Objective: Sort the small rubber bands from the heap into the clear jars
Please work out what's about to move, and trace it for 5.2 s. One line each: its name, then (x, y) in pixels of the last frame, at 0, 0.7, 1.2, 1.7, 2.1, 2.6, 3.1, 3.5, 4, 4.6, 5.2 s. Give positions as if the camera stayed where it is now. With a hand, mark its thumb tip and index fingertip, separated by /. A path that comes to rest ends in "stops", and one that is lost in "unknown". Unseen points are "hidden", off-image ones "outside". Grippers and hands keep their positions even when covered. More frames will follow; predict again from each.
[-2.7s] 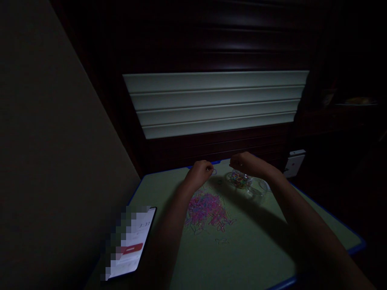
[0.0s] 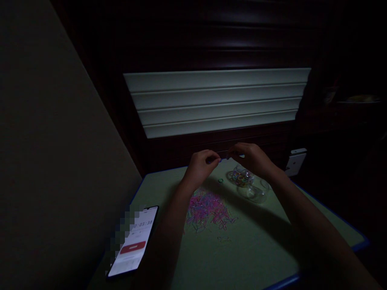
small purple rubber band: (227, 156) (242, 148) (245, 159) (245, 161) hidden hidden hidden hidden hidden hidden hidden
small green rubber band: (221, 180) (221, 180) (221, 180) (221, 180) (221, 180) (221, 180) hidden hidden hidden (221, 180) (220, 170)
left hand: (220, 160)/(221, 160) (219, 160)/(221, 160) (219, 160)/(221, 160) (219, 160)/(221, 160) (219, 160)/(221, 160) (219, 165)/(221, 165) (221, 178)/(222, 179) (220, 177)/(220, 178) (219, 181)/(221, 181) (220, 180)/(222, 180) (219, 170)/(222, 168)
right hand: (233, 155)/(228, 155) (245, 149)/(242, 150) (248, 155)/(246, 158) (248, 158)/(246, 160) (246, 158)/(243, 158) (244, 158)/(241, 158) (244, 158)/(241, 157) (243, 157)/(241, 157) (242, 157)/(240, 157) stops

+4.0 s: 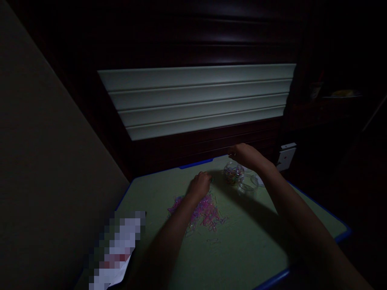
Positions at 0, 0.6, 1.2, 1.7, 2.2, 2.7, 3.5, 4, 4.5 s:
small green rubber band: hidden (211, 181) (209, 170) (214, 160) (218, 158) (217, 158) (234, 158) (234, 161) hidden
left hand: (209, 181)/(212, 181) (210, 180)/(213, 180) (209, 170)/(211, 168) (212, 163)/(213, 161) (214, 161)/(215, 160) (216, 161)/(216, 160) (214, 161)/(215, 161) (214, 161)/(215, 162) (207, 163)/(209, 163)
right hand: (231, 156)/(229, 156) (231, 157)/(229, 157) (229, 157)/(228, 159) (225, 159)/(222, 160) (223, 160)/(218, 157) (223, 159)/(217, 158) (237, 156)/(235, 159) (237, 157)/(235, 159) (225, 158)/(222, 160)

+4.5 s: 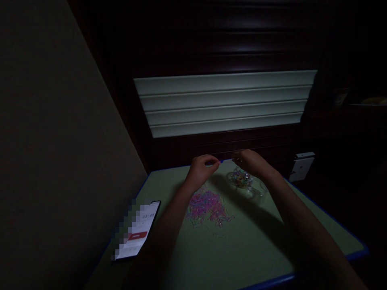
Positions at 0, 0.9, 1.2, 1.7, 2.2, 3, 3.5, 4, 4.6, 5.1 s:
left hand: (219, 162)/(220, 163) (185, 191)/(188, 192) (188, 190)/(190, 191) (189, 192)/(190, 195) (187, 192)/(190, 194) (196, 190)/(197, 189) (202, 193)/(200, 194) (202, 193)/(202, 193) stops
right hand: (235, 160)/(233, 161) (212, 188)/(210, 188) (213, 189)/(210, 189) (209, 189)/(207, 191) (208, 190)/(206, 194) (209, 191)/(207, 194) stops

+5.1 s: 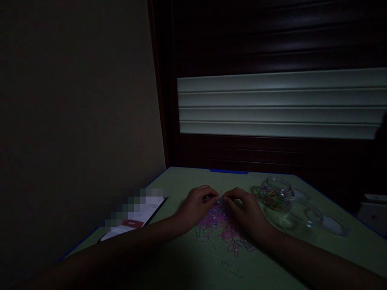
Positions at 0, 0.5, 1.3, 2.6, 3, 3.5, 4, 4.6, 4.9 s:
small light blue rubber band: (220, 197) (220, 195) (223, 196) (223, 195) (224, 195) (227, 186) hidden hidden hidden
left hand: (218, 198)/(220, 199) (218, 198)/(222, 199) (224, 203)/(222, 204) (213, 201)/(219, 198) (214, 202)/(221, 199) (219, 207)/(220, 209) (219, 206)/(221, 209) (218, 205)/(222, 209) (218, 202)/(222, 203)
right hand: (226, 198)/(222, 201) (225, 198)/(219, 197) (229, 195)/(223, 195) (230, 195)/(226, 193) (230, 195)/(226, 194) (236, 188)/(230, 185) (283, 164)/(281, 168) (284, 167)/(287, 174) (263, 174)/(263, 180)

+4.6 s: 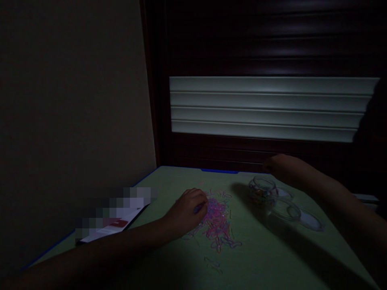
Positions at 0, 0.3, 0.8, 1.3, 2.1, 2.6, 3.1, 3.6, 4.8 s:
small teal rubber band: hidden hidden hidden hidden hidden hidden (194, 190) (201, 191) (207, 204)
left hand: (205, 205)/(209, 208) (205, 201)/(209, 203) (198, 190)/(202, 186) (191, 186)/(196, 184) (192, 197)/(195, 199) (190, 197)/(193, 199) (193, 192)/(195, 191) (199, 196)/(199, 196) (204, 210)/(206, 210)
right hand: (269, 168)/(272, 175) (249, 174)/(249, 180) (225, 198)/(218, 196) (223, 198)/(219, 199) (223, 199)/(217, 200) (223, 199)/(218, 199) (223, 201)/(218, 201) (223, 201)/(217, 200) (218, 216)/(210, 211)

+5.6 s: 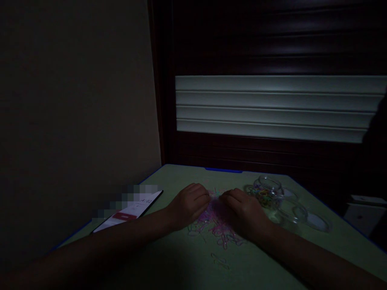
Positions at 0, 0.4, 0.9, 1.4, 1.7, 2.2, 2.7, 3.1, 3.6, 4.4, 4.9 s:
small teal rubber band: (218, 197) (229, 178) (266, 174) hidden hidden hidden hidden hidden hidden hidden hidden
left hand: (210, 204)/(211, 204) (209, 204)/(210, 204) (209, 204)/(211, 205) (208, 203)/(211, 204) (208, 199)/(208, 202) (202, 191)/(204, 192) (193, 187)/(197, 187) (198, 195)/(203, 195) (202, 206)/(208, 203) (202, 197)/(205, 198) (203, 202)/(209, 202)
right hand: (227, 207)/(220, 204) (239, 189)/(231, 185) (270, 166)/(269, 170) (274, 174)/(271, 178) (256, 174)/(254, 179) (229, 197)/(225, 197) (227, 204)/(222, 205) stops

